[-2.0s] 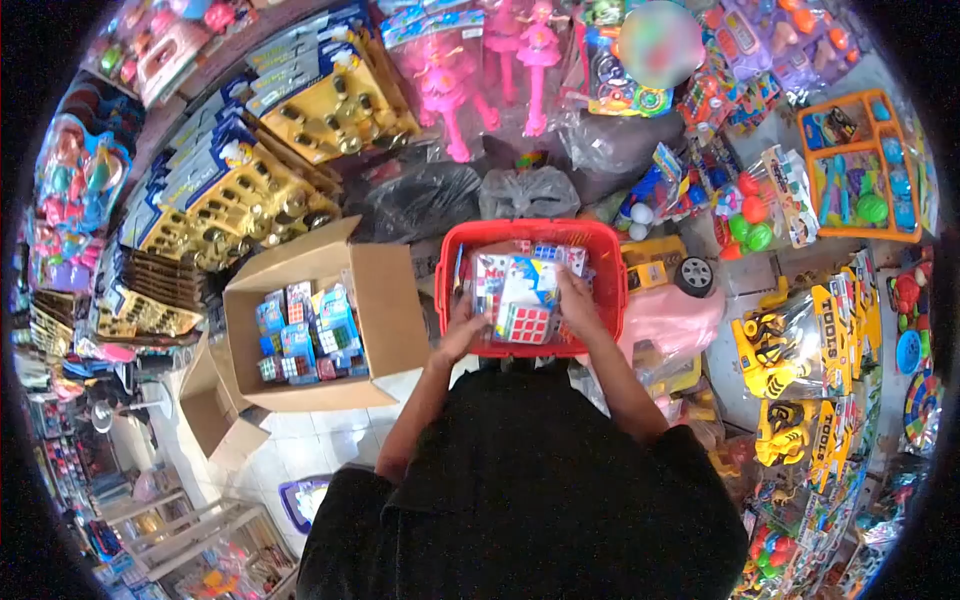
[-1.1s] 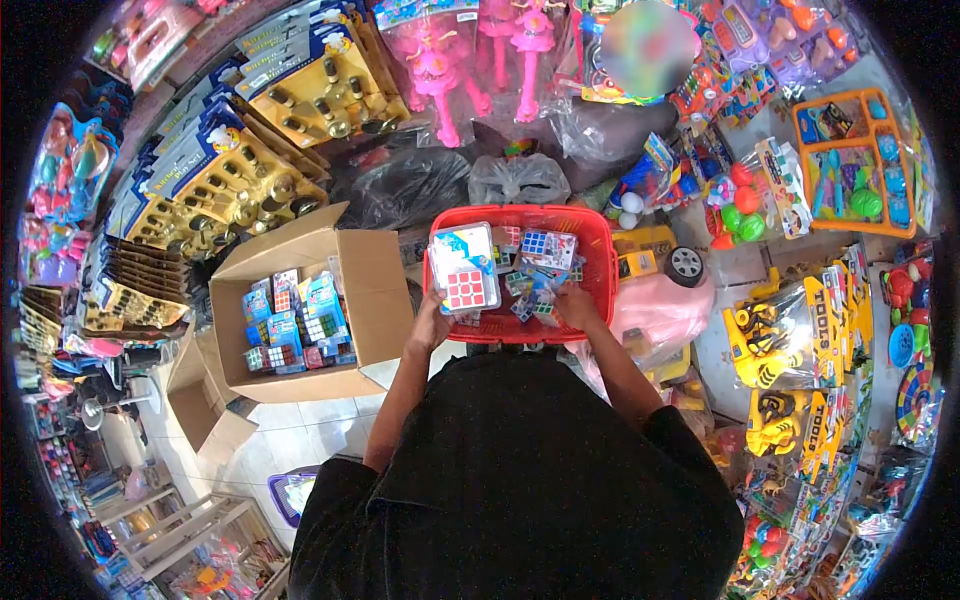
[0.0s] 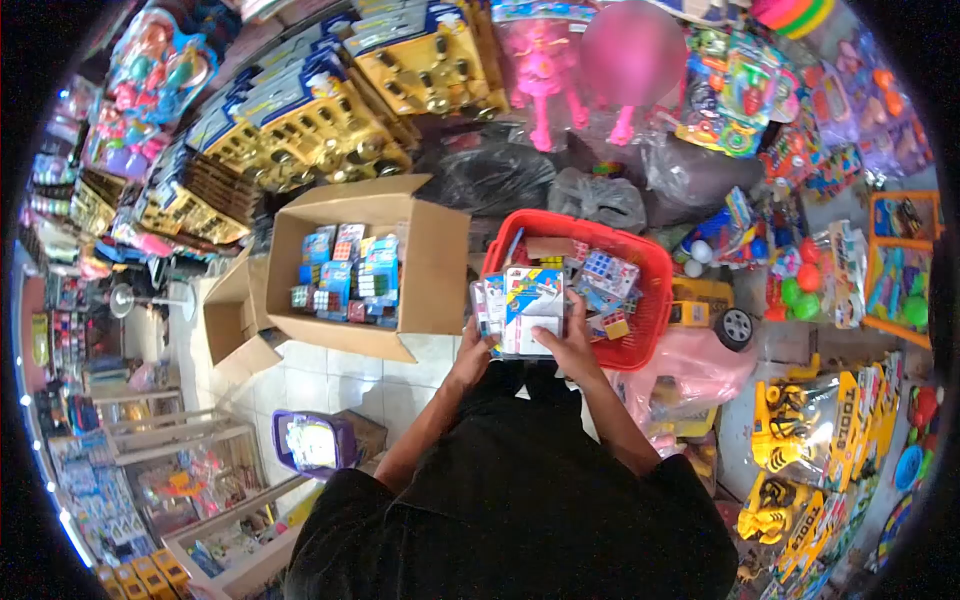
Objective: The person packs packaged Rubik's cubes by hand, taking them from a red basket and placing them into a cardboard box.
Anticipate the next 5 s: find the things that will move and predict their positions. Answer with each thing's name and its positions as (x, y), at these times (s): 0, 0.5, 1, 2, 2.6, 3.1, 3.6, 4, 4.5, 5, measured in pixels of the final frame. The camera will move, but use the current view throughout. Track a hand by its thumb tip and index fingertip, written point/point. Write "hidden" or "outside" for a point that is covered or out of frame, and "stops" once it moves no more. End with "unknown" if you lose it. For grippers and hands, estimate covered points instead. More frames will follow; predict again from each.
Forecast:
white and blue pack with red-faced cube: (499, 307) (443, 337) (339, 399) (315, 269) (317, 247) (313, 238) (333, 246) stops
white Magic pack with red-faced cube: (482, 306) (426, 335) (329, 402) (311, 276) (312, 238) (301, 238) (313, 244) (310, 242) stops
white and blue pack with white-faced cube: (533, 310) (458, 342) (331, 409) (304, 266) (285, 232) (304, 229) (324, 236) (318, 237) (309, 257) (298, 262)
left hand: (497, 336)/(491, 308) (433, 372)/(423, 335) (326, 427)/(321, 409) (296, 285)/(294, 275) (296, 249)/(302, 244) (287, 255)/(285, 240) (303, 269)/(300, 251) (305, 277)/(306, 258) (276, 272)/(278, 261) (272, 286)/(263, 265)
right hand: (535, 328)/(561, 290) (463, 367)/(473, 320) (328, 423)/(333, 396) (314, 266)/(312, 267) (289, 235)/(292, 234) (308, 236)/(312, 231) (326, 243)/(330, 240) (321, 237)/(326, 235) (305, 266)/(317, 263) (296, 271)/(315, 259)

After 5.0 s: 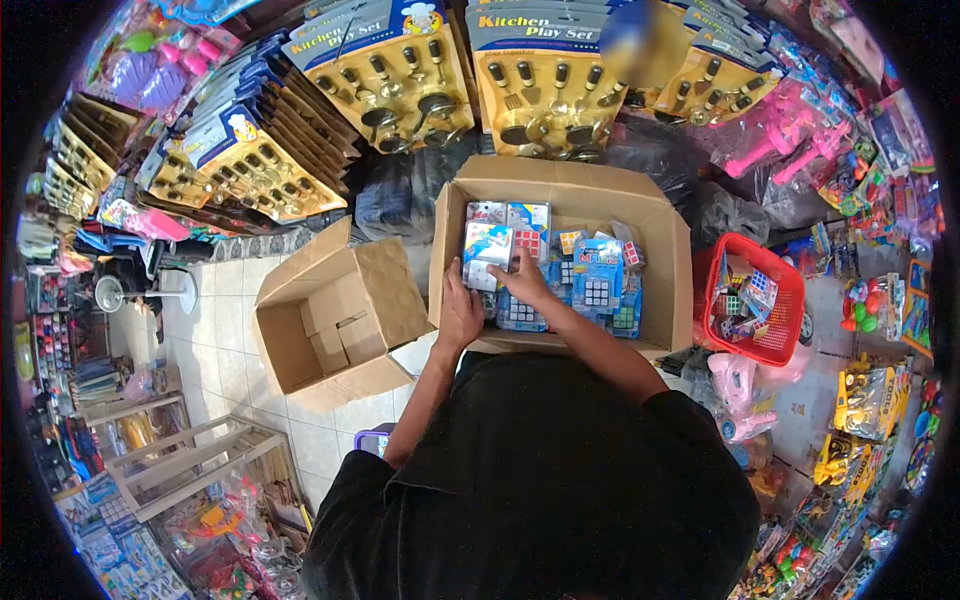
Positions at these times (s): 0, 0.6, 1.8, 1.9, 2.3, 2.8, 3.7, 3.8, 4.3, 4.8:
white Magic pack with blue-faced cube: (759, 294) (759, 294) (759, 294) (759, 294) (759, 294) (759, 294) (763, 288) (775, 292) (767, 312) (750, 306)
blue Magic pack with orange-faced cube: hidden hidden hidden hidden hidden hidden hidden hidden (790, 301) (761, 300)
left hand: (473, 293)/(457, 260) (497, 304)/(494, 284) (558, 433)/(554, 430) (560, 441)/(556, 430) (581, 436)/(573, 431) (668, 388)/(663, 387) (759, 310)/(759, 309) (759, 307)/(757, 304) (771, 322)/(765, 308) (754, 305)/(748, 300)
right hand: (490, 269)/(509, 253) (542, 288)/(540, 279) (593, 429)/(598, 416) (605, 428)/(611, 416) (639, 439)/(646, 428) (714, 381)/(705, 378) (767, 301)/(767, 300) (782, 306)/(780, 303) (785, 308)/(781, 302) (750, 318)/(751, 308)

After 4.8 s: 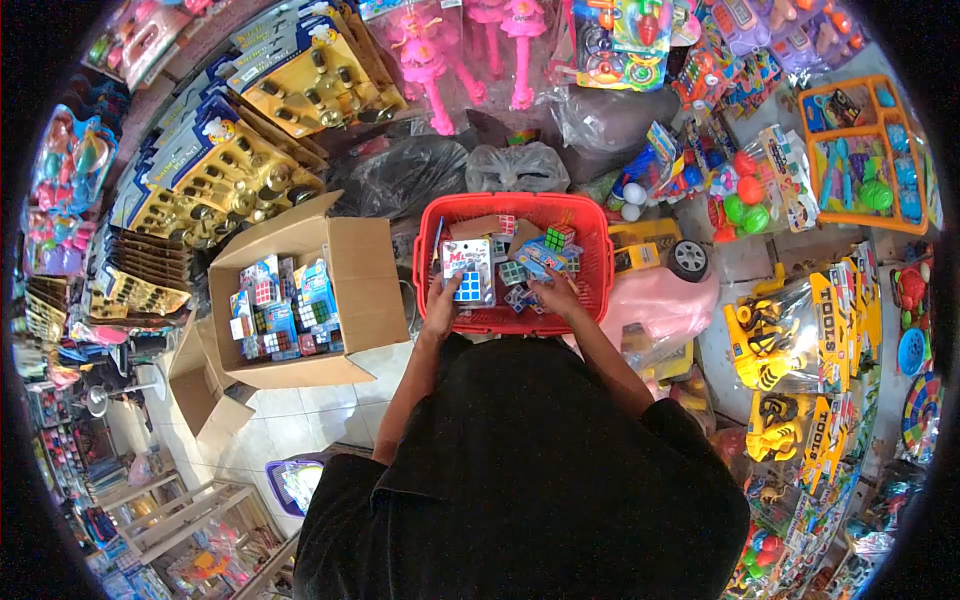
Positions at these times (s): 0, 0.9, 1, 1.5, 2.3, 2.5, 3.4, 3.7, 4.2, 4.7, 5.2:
white Magic pack with blue-faced cube: (466, 273) (455, 277) (459, 277) (489, 269) hidden hidden hidden hidden hidden hidden hidden
blue Magic pack with orange-faced cube: (547, 252) (547, 255) (541, 260) (516, 294) (458, 270) (440, 287) (407, 296) (428, 288) (438, 282) (419, 313) (359, 404)
blue Magic pack with blue-faced cube: (479, 236) (479, 236) (479, 236) (479, 236) (479, 236) (479, 236) (482, 223) (507, 221) (471, 252) (456, 295) (395, 388)
left hand: (457, 272)/(462, 267) (437, 281)/(455, 274) (441, 279)/(460, 272) (475, 285)/(491, 279) (433, 289)/(450, 273) (434, 307)/(436, 288) (394, 317)/(410, 300) (419, 305)/(431, 288) (460, 297)/(438, 277) (435, 334)/(428, 307) (368, 432)/(366, 389)
right hand: (528, 281)/(543, 267) (579, 245)/(555, 239) (582, 243)/(556, 243) (537, 247)/(527, 250) (475, 285)/(487, 234) (461, 299)/(472, 248) (491, 240)/(498, 214) (531, 242)/(538, 227) (495, 284)/(505, 260) (479, 313)/(489, 282) (412, 434)/(398, 383)

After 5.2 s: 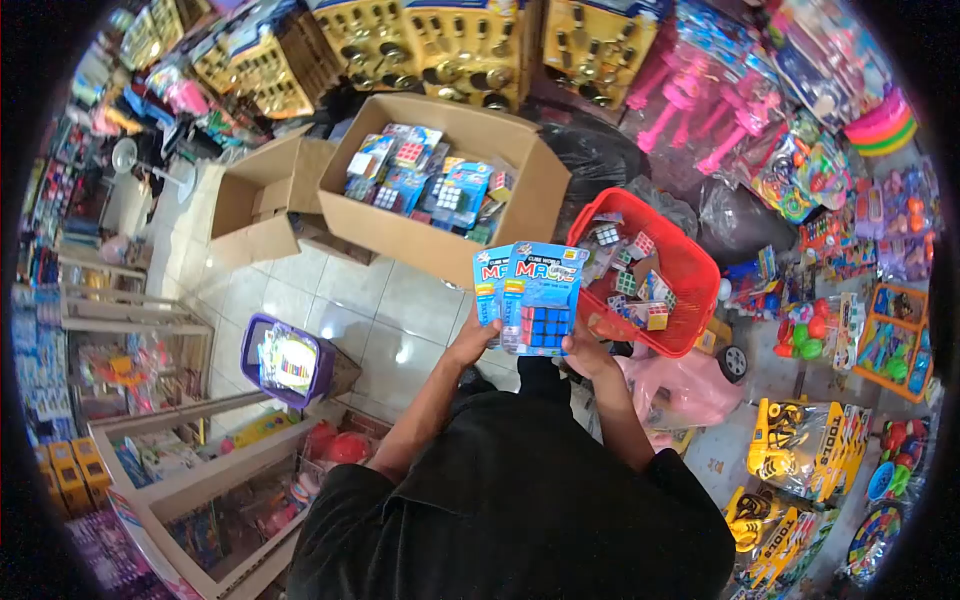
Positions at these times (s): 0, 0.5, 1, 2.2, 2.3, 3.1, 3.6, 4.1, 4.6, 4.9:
blue Magic pack with orange-faced cube: (497, 292) (388, 336) (349, 304) (357, 169) (356, 165) (386, 146) (379, 135) stops
blue Magic pack with blue-faced cube: (542, 298) (404, 336) (352, 293) (362, 154) (364, 150) (397, 131) (392, 117) (410, 128) (416, 140) (414, 142)
left hand: (498, 320)/(498, 286) (375, 353)/(385, 333) (331, 313)/(336, 299) (334, 154)/(336, 149) (332, 157)/(335, 148) (344, 183)/(343, 163) (343, 187)/(341, 167) (349, 176)/(348, 150) (362, 159)/(364, 131) (360, 158)/(361, 129)
right hand: (568, 339)/(550, 296) (414, 370)/(412, 325) (359, 309)/(360, 284) (366, 159)/(366, 159) (370, 158)/(368, 159) (405, 140)/(400, 138) (394, 125)/(391, 126) (411, 130)/(411, 132) (408, 137)/(436, 146) (406, 137)/(434, 146)

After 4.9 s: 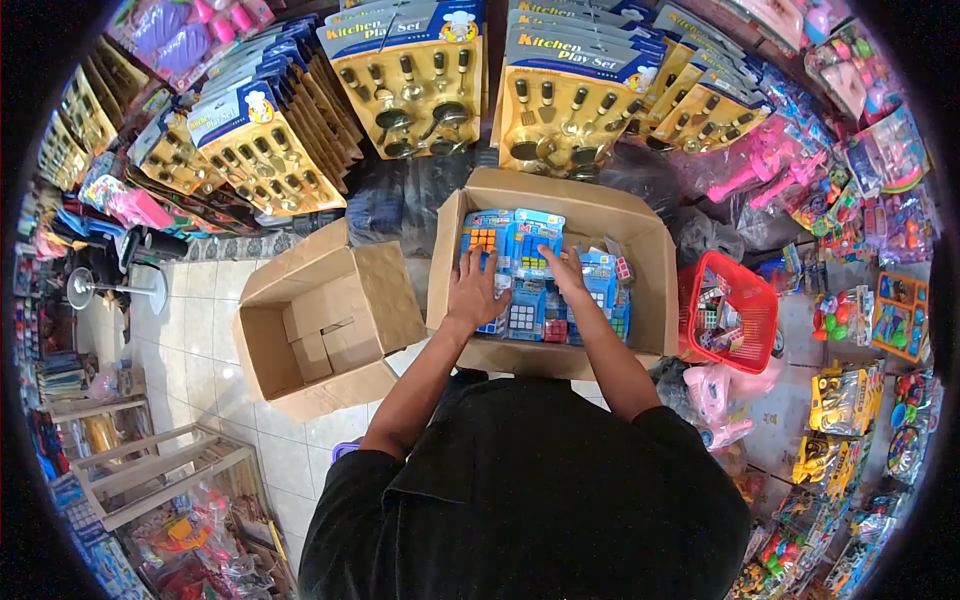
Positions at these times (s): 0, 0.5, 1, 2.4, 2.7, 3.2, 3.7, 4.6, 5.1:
left hand: (507, 291)/(493, 251) (503, 296)/(494, 256) (503, 299)/(493, 258) (510, 287)/(502, 253) (517, 326)/(513, 307) (525, 406)/(512, 406) (563, 432)/(550, 426) (713, 378)/(708, 377) (715, 310)/(704, 302)
right hand: (540, 247)/(557, 245) (540, 243)/(559, 244) (544, 240)/(560, 243) (540, 251)/(551, 246) (560, 300)/(565, 289) (559, 435)/(560, 433) (623, 460)/(617, 458) (685, 419)/(678, 423) (724, 309)/(720, 306)

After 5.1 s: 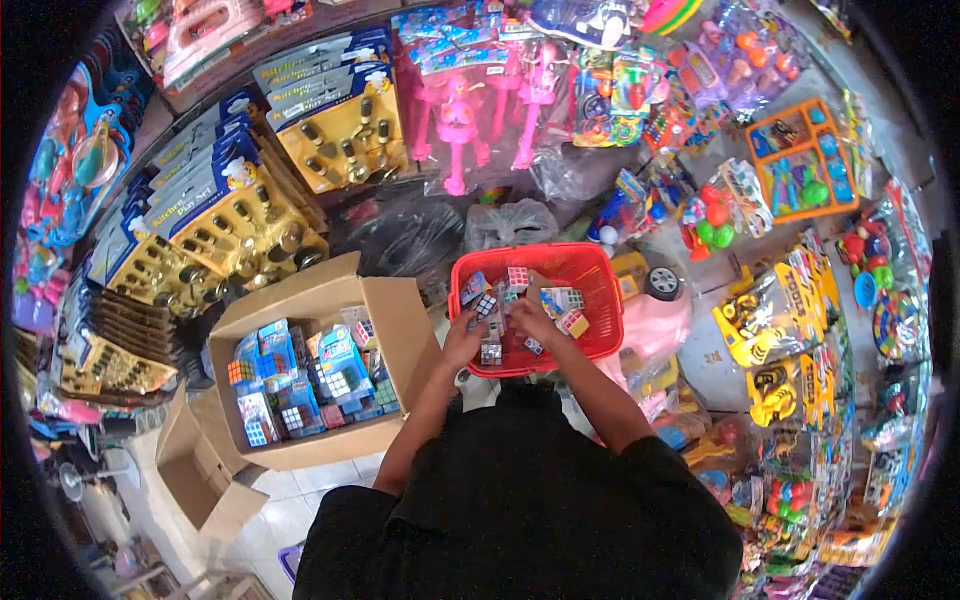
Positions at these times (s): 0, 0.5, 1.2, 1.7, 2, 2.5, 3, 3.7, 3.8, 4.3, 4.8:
blue Magic pack with green-faced cube: (480, 297) (482, 298) (495, 321) (467, 344) (466, 354) (478, 335) (514, 308) (498, 331) (495, 336) (494, 340) (461, 343)
red-faced cube in clear wrapper: (492, 352) (492, 352) (492, 352) (492, 352) (477, 323) (522, 311) (532, 320) (487, 342) (483, 348) (484, 350) hidden
white and blue pack with yellow-faced cube: (571, 324) (571, 324) (571, 324) (571, 324) (571, 324) (571, 324) (571, 324) (567, 327) (563, 329) (555, 288) (512, 322)
left hand: (484, 322)/(477, 316) (504, 311)/(484, 294) (513, 319)/(489, 308) (476, 350)/(445, 344) (479, 358)/(452, 348) (491, 341)/(466, 330) (511, 329)/(498, 310) (475, 350)/(471, 332) (472, 355)/(472, 336) (476, 357)/(469, 338) (496, 356)/(457, 339)
right hand: (510, 310)/(509, 307) (493, 309)/(497, 296) (511, 308)/(503, 307) (484, 333)/(483, 311) (481, 333)/(484, 310) (530, 324)/(524, 292) (559, 331)/(550, 293) (569, 331)/(559, 305) (575, 334)/(561, 310) (578, 297)/(566, 288) (540, 326)/(515, 311)

